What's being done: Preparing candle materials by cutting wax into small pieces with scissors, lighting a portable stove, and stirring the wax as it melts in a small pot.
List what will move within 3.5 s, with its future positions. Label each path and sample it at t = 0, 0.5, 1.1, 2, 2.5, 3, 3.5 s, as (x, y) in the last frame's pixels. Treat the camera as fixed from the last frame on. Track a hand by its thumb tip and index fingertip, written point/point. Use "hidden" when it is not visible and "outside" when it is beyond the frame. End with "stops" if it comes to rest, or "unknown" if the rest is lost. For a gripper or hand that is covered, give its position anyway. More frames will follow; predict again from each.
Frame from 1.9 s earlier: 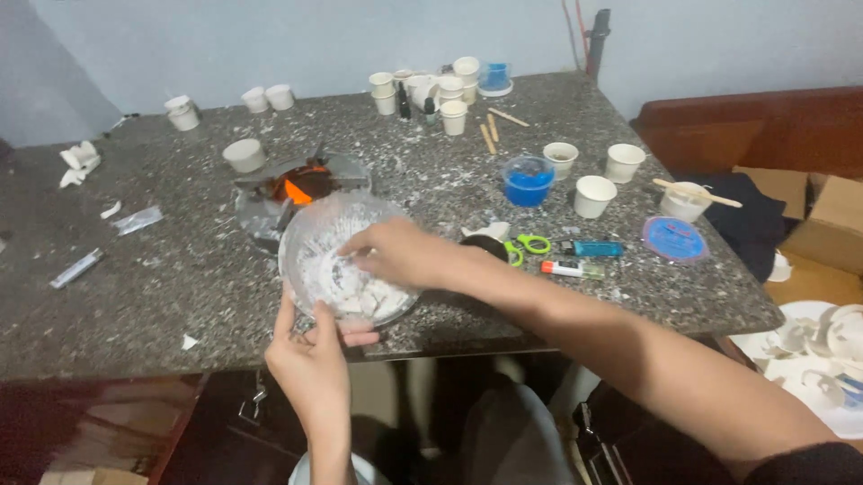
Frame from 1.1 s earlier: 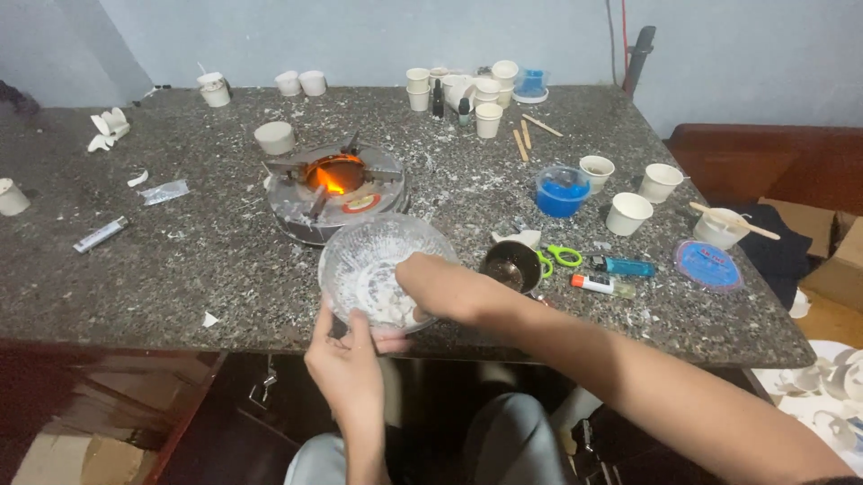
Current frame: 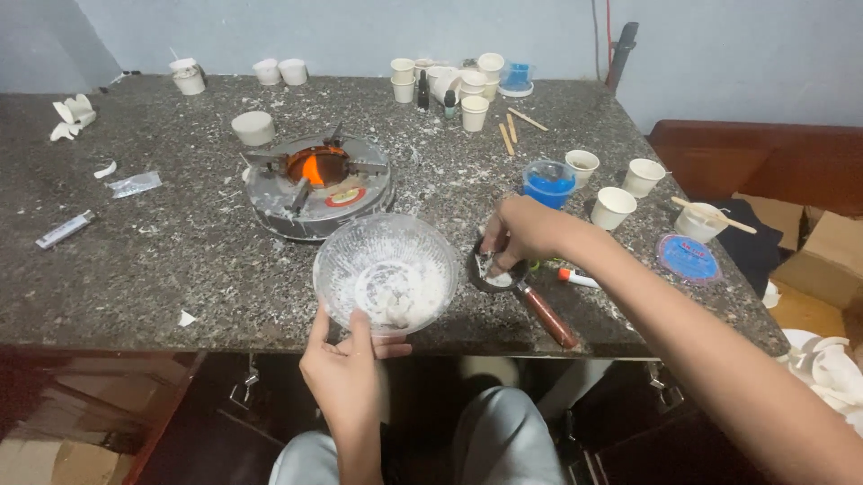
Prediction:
pinch of white wax shavings: hidden hidden hidden (422, 280) (474, 220) (508, 226) (503, 251)
left hand: (359, 312)/(324, 291) (361, 312)/(324, 295) (366, 313)/(321, 289) (364, 317)/(329, 301) (375, 316)/(337, 304) stops
right hand: (494, 274)/(488, 259) (506, 257)/(491, 251) (424, 314)/(433, 289) (420, 294)/(411, 289) (473, 232)/(466, 231) (505, 237)/(504, 238) (500, 261)/(494, 253)

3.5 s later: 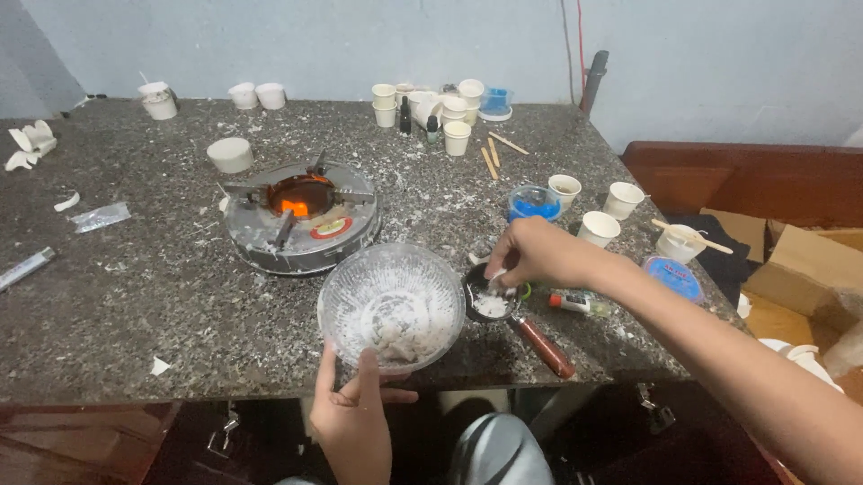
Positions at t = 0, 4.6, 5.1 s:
clear ribbed bowl: (391, 309) (145, 318) (145, 318)
right hand: (494, 291)/(486, 282) (510, 262)/(446, 260) (640, 283)/(563, 242)

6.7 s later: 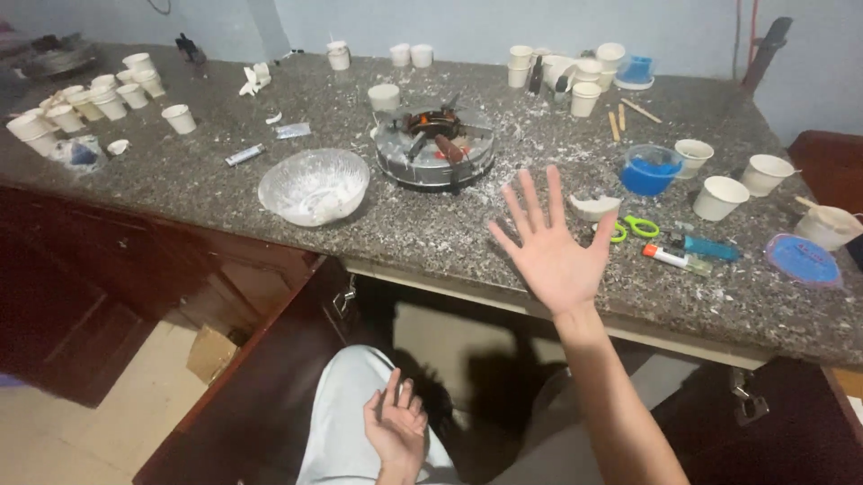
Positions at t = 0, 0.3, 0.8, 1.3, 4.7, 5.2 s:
clear ribbed bowl: (314, 186) (314, 186) (314, 186) (314, 186) (314, 186) (379, 191)
left hand: (379, 393)/(397, 371) (371, 397)/(395, 367) (300, 423)/(325, 378) (304, 420)/(332, 377) unknown
right hand: (620, 207)/(550, 168) (633, 204)/(570, 159) (622, 217)/(553, 174) (615, 215)/(545, 175) (585, 63)/(591, 26) (643, 71)/(644, 54)

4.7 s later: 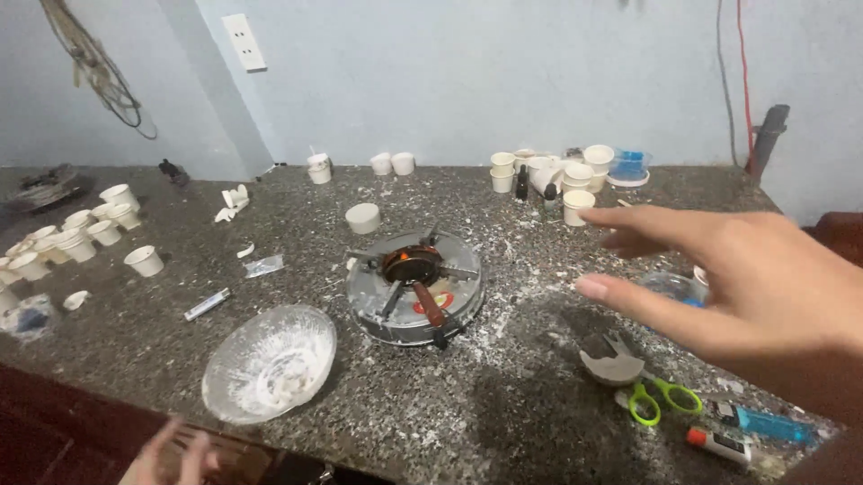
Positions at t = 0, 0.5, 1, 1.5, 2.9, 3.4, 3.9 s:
clear ribbed bowl: (270, 364) (349, 369) (434, 375) (533, 382) stops
half-round white wax chunk: (611, 366) (611, 366) (611, 366) (611, 366) hidden hidden (593, 219)
right hand: (586, 282)/(585, 209) (663, 256)/(655, 216) (689, 262)/(671, 226) (681, 259)/(671, 224) unknown

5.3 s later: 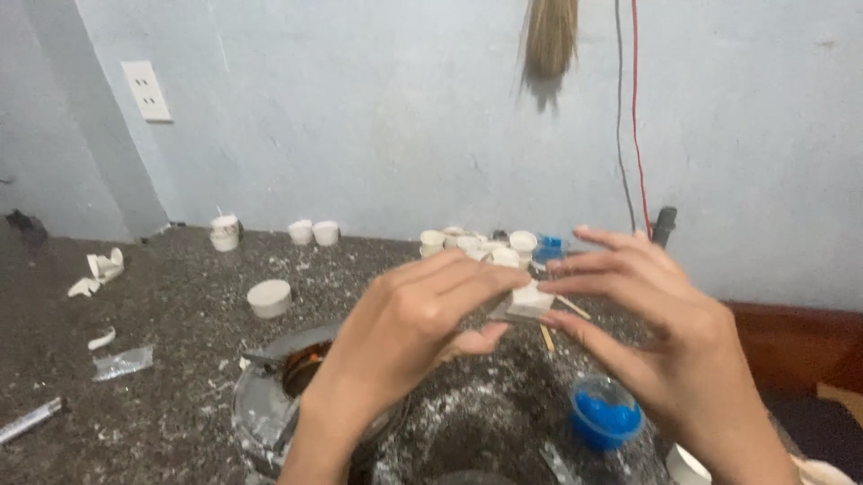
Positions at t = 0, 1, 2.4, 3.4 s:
half-round white wax chunk: (523, 303) (510, 382) hidden outside
left hand: (497, 334)/(525, 281) (511, 374)/(488, 355) (579, 437)/(537, 444) (453, 370)/(477, 317)
right hand: (546, 333)/(544, 295) (590, 314)/(586, 284) outside (535, 351)/(531, 326)

